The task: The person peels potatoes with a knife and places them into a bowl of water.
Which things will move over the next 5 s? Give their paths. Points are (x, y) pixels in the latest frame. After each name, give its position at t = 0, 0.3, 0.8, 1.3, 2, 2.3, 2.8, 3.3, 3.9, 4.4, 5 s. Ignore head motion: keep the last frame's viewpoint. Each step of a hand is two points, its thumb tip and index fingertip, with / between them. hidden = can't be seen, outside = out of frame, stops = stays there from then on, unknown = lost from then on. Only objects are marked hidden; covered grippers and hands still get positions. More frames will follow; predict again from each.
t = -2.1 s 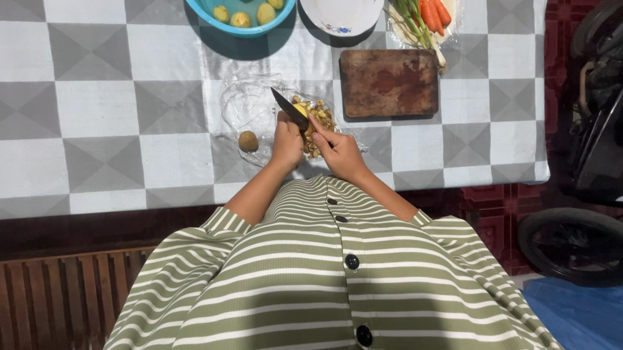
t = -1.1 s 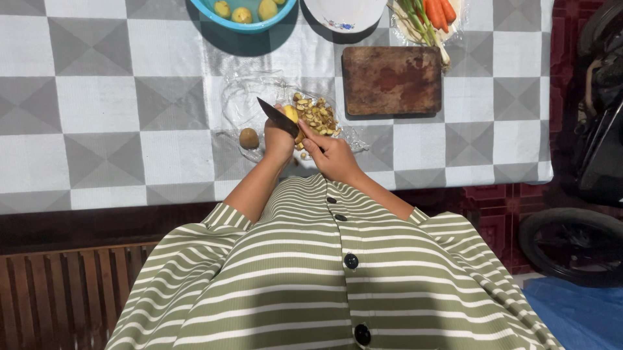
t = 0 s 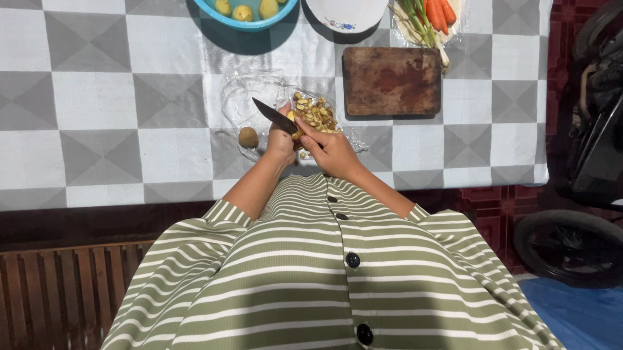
dark-bladed kitchen knife: (278, 118) (281, 112) (287, 107) (300, 119) (289, 124) (280, 126) (282, 121) (281, 123) (284, 114) (289, 108) (288, 109)
yellow peeled potato: (291, 120) (292, 119) (300, 133) (288, 127) (292, 124) (292, 125) (291, 123) (291, 117) (291, 114) (296, 111) (295, 118)
left hand: (286, 105)/(299, 118) (286, 109)/(299, 116) (293, 118)/(306, 131) (264, 106)/(292, 126) (271, 112)/(295, 122) (285, 112)/(299, 123) (291, 114)/(303, 127) (277, 103)/(303, 114) (292, 111)/(301, 112) (288, 109)/(300, 100) (293, 119)/(301, 114)
right hand: (302, 140)/(296, 120) (303, 135)/(298, 116) (308, 132)/(303, 116) (316, 135)/(319, 120) (307, 140)/(305, 116) (304, 145)/(299, 119) (305, 142)/(301, 119) (304, 143)/(298, 120) (306, 137)/(299, 117) (307, 132)/(303, 112) (306, 134)/(304, 112)

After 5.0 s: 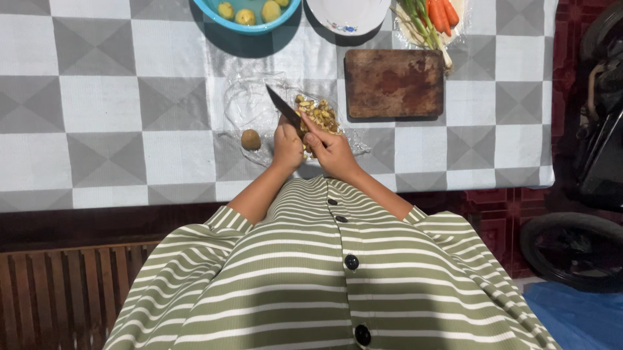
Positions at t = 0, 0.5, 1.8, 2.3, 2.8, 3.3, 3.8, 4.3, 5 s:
dark-bladed kitchen knife: (287, 111) (284, 117) (311, 113) (277, 124) (279, 114) (289, 110) (281, 112) (296, 109) (284, 111)
left hand: (292, 121)/(301, 116) (288, 117)/(296, 108) (273, 115)/(294, 112) (277, 113)/(293, 115) (285, 110)/(298, 117) (285, 112)/(300, 110) (292, 113)/(298, 114) (284, 115)/(299, 117) (292, 115)/(299, 109)
right hand: (305, 136)/(303, 114) (305, 139)/(301, 115) (325, 125)/(319, 140) (301, 146)/(296, 118) (303, 140)/(297, 118) (308, 134)/(300, 118) (302, 139)/(301, 108) (313, 132)/(308, 110) (306, 135)/(305, 105)

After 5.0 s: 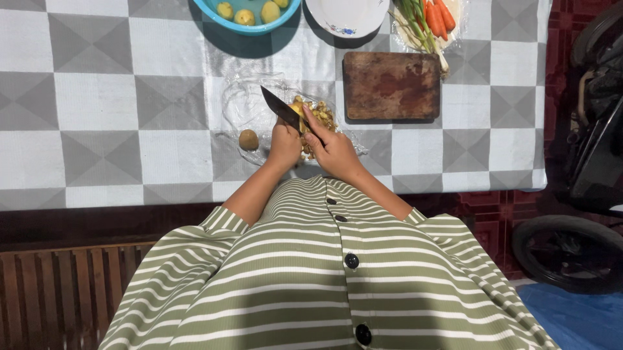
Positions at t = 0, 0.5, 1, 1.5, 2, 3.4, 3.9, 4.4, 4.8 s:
dark-bladed kitchen knife: (284, 111) (294, 105) (302, 95) (290, 113) (290, 110) (315, 132) (301, 128) (300, 123) (304, 123)
yellow peeled potato: (296, 113) (301, 114) (307, 115) (305, 113) (303, 113) (293, 114) (272, 60) (262, 42) (253, 26)
left hand: (292, 115)/(299, 109) (300, 120)/(304, 108) (306, 123)/(304, 106) (303, 126)/(305, 111) (302, 130)/(300, 107) (284, 112)/(300, 101) (276, 62)/(271, 55) (258, 10)/(241, 9) (271, 80)/(268, 80)
right hand: (306, 135)/(305, 105) (312, 130)/(310, 104) (324, 121)/(315, 102) (313, 134)/(311, 106) (312, 130)/(310, 104) (323, 133)/(315, 125) (312, 142)/(314, 129) (311, 137)/(312, 124) (312, 142)/(309, 118)

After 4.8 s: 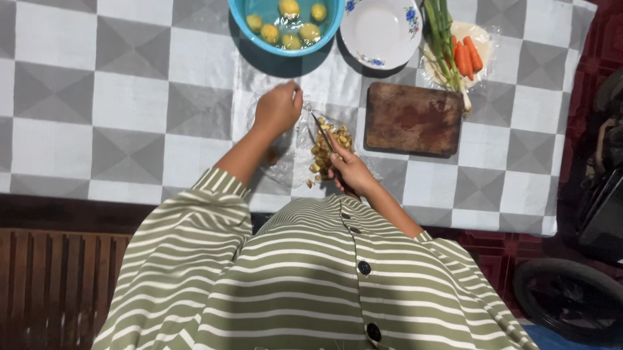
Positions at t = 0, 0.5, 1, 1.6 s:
dark-bladed kitchen knife: (325, 137) (311, 126) (334, 138) (324, 133)
brown unpeeled potato: (272, 156) (272, 156) (276, 149) (282, 142)
left hand: (299, 93)/(296, 92) (310, 137)/(304, 132) (283, 148)/(271, 136) (292, 143)/(282, 133)
right hand: (331, 156)/(330, 133) (316, 155)/(335, 120) (331, 157)/(343, 157) (329, 156)/(336, 133)

